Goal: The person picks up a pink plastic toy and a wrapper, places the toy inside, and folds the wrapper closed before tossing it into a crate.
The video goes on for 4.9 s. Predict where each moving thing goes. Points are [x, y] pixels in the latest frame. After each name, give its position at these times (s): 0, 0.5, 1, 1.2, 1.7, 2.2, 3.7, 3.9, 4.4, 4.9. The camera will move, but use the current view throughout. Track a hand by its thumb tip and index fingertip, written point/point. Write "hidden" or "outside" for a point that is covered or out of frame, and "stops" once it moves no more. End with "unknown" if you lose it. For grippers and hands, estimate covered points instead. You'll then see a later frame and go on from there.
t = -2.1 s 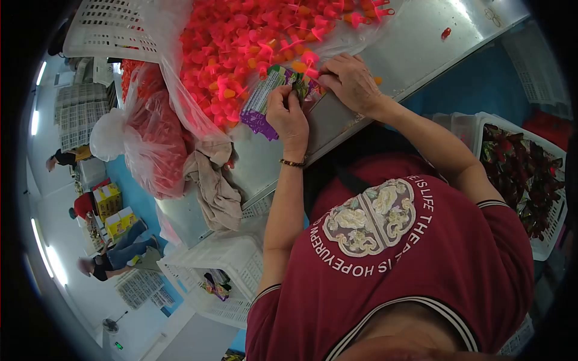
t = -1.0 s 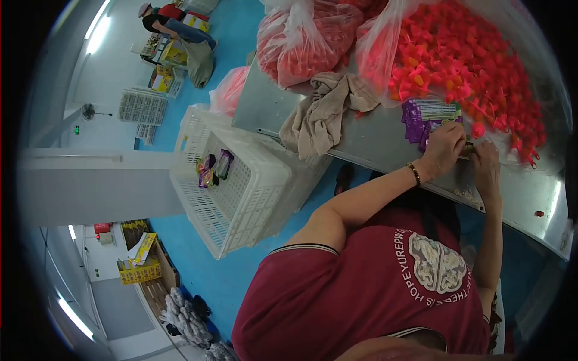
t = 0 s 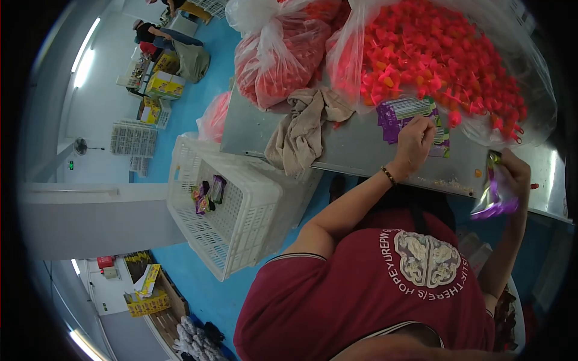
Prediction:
purple and green foil wrapper: [495, 190] [513, 209] [496, 348] [496, 333] hidden hidden hidden hidden hidden hidden
pink plastic toy with orange tip: hidden hidden hidden hidden hidden [479, 112] [462, 126] [453, 132] [457, 133] [457, 144]
left hand: [433, 128]/[431, 129] [433, 138]/[436, 127] [430, 139]/[433, 131] [426, 142]/[428, 134] [429, 139]/[432, 129] [444, 141]/[444, 134] [441, 130]/[441, 126] [437, 129]/[436, 126] [440, 132]/[439, 132] [444, 131]/[443, 129]
right hand: [500, 162]/[501, 163] [523, 221]/[523, 215] [495, 354]/[492, 353] [495, 332]/[493, 332] [514, 193]/[517, 188] [484, 120]/[486, 116] [468, 140]/[470, 139] [459, 145]/[461, 143] [460, 148]/[462, 150] [470, 149]/[469, 148]

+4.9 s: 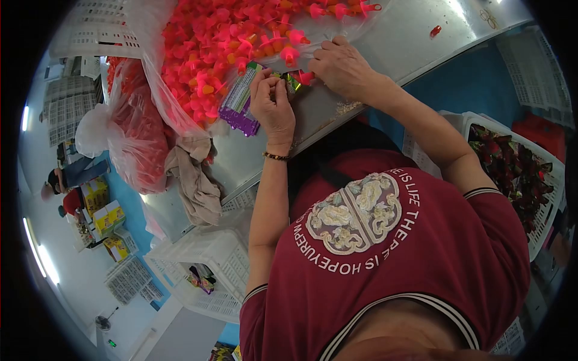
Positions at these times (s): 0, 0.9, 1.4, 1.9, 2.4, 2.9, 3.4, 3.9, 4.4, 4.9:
purple and green foil wrapper: [290, 84] [294, 88] [327, 46] [518, 114] [522, 179] hidden hidden hidden hidden hidden
pink plastic toy with orange tip: hidden hidden hidden hidden hidden [296, 37] [291, 33] [270, 63] [275, 71] [282, 84]
left hand: [281, 80]/[279, 81] [285, 80]/[283, 79] [246, 93]/[243, 89] [267, 91]/[256, 86] [263, 90]/[257, 81] [262, 90]/[258, 88] [270, 88]/[264, 87] [259, 92]/[258, 91] stops
right hand: [321, 69]/[320, 68] [301, 88]/[302, 88] [345, 69]/[343, 60] [528, 132]/[525, 131] [516, 178]/[515, 180] [371, 47]/[372, 41] [307, 33]/[311, 29] [290, 67]/[290, 63] [292, 82]/[295, 79] [301, 83]/[303, 82]

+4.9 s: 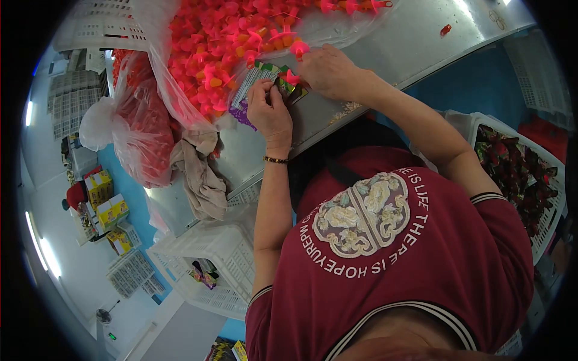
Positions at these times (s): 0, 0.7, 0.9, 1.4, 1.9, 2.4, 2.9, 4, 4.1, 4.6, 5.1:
purple and green foil wrapper: [289, 89] [290, 90] [283, 91] [279, 87] [289, 91] [341, 74] [510, 108] hidden hidden hidden hidden
pink plastic toy with orange tip: hidden hidden hidden hidden hidden hidden hidden [348, 5] [327, 5] [312, 35] [289, 68]
left hand: [272, 87]/[271, 85] [274, 84]/[273, 82] [265, 82]/[264, 81] [260, 80]/[258, 80] [268, 79]/[267, 78] [271, 101]/[253, 91] [281, 95]/[257, 80] [288, 94]/[280, 89] [286, 91]/[280, 86] [280, 83]/[278, 82] [277, 84]/[275, 84]
right hand: [311, 77]/[313, 77] [291, 80]/[295, 78] [287, 81]/[287, 76] [286, 84]/[287, 75] [283, 74]/[281, 62] [322, 43]/[320, 40] [528, 110]/[528, 108] [367, 24]/[365, 16] [337, 14]/[334, 7] [328, 43]/[325, 36] [303, 75]/[299, 64]

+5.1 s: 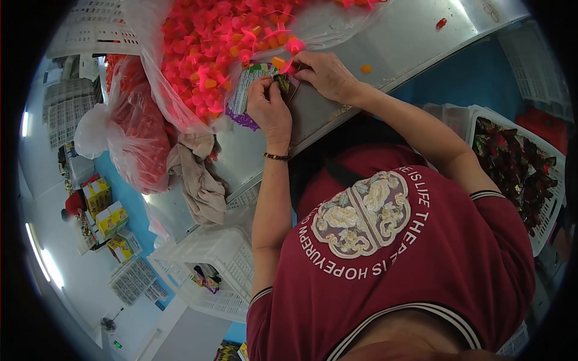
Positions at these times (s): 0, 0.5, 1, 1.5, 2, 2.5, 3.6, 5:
pink plastic toy with orange tip: [284, 66] [287, 71] [295, 75] hidden hidden hidden hidden hidden
purple and green foil wrapper: [286, 86] [288, 86] [290, 85] [291, 85] [288, 78] [446, 95] [531, 174] hidden
left hand: [273, 83]/[271, 83] [271, 82]/[270, 81] [277, 83]/[275, 81] [280, 81]/[278, 78] [278, 74]/[277, 73] [239, 88]/[234, 82] [288, 94]/[285, 82] [274, 81]/[271, 80]
right hand: [299, 72]/[295, 62] [306, 68]/[296, 60] [304, 67]/[297, 63] [297, 72]/[276, 60] [297, 73]/[284, 56] [327, 48]/[324, 45] [524, 180]/[523, 183] [301, 71]/[300, 60]

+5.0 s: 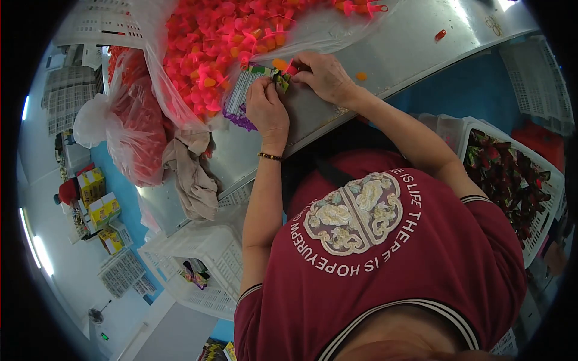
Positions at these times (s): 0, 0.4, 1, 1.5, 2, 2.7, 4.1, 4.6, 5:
pink plastic toy with orange tip: [286, 67] [295, 74] [295, 75] hidden hidden hidden hidden hidden hidden
purple and green foil wrapper: [281, 83] [284, 84] [285, 87] [282, 85] [285, 83] [360, 33] hidden hidden hidden
pink plastic toy with orange tip: hidden hidden hidden hidden hidden hidden hidden [350, 12] [336, 24]
left hand: [271, 84]/[269, 82] [271, 82]/[270, 80] [273, 85]/[272, 82] [266, 80]/[266, 77] [271, 80]/[272, 78] [281, 98]/[271, 77] [275, 86]/[273, 80] stops
right hand: [298, 75]/[297, 65] [309, 72]/[298, 68] [308, 70]/[291, 54] [293, 76]/[270, 65] [295, 75]/[285, 62] [383, 34]/[379, 30] [371, 5]/outside [363, 20]/[362, 11] [350, 23]/[350, 22]

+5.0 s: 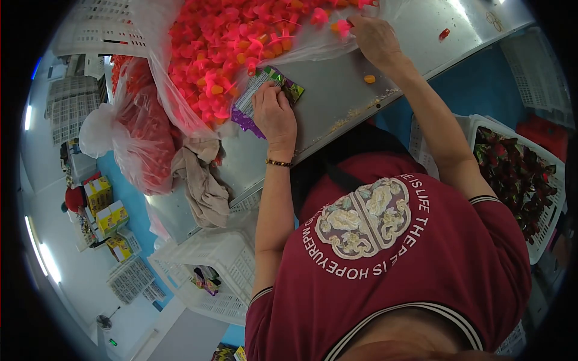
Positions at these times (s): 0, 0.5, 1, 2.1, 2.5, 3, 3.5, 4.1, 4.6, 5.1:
pink plastic toy with orange tip: [341, 27] [281, 80] [285, 81] hidden hidden hidden hidden hidden hidden hidden
purple and green foil wrapper: [292, 92] [290, 94] [289, 96] [287, 87] [280, 96] [292, 107] [517, 101] hidden hidden hidden
pink plastic toy with orange tip: [319, 16] [319, 16] [319, 16] [319, 16] [319, 16] [319, 16] [319, 16] [319, 16] [321, 23] [333, 31]
left hand: [281, 93]/[279, 91] [279, 93]/[276, 93] [276, 93]/[273, 94] [286, 92]/[286, 91] [270, 90]/[268, 89] [254, 90]/[248, 78] [272, 104]/[265, 96] [278, 112]/[270, 101] [282, 100]/[275, 93] [280, 88]/[277, 84]
right hand: [355, 26]/[355, 24] [299, 77]/[296, 75] [302, 84]/[307, 81] [300, 85]/[304, 84] [295, 96]/[297, 92] [330, 92]/[326, 91] [531, 114]/[529, 110] [521, 154]/[522, 157] [330, 26]/[323, 13] [343, 33]/[335, 18]

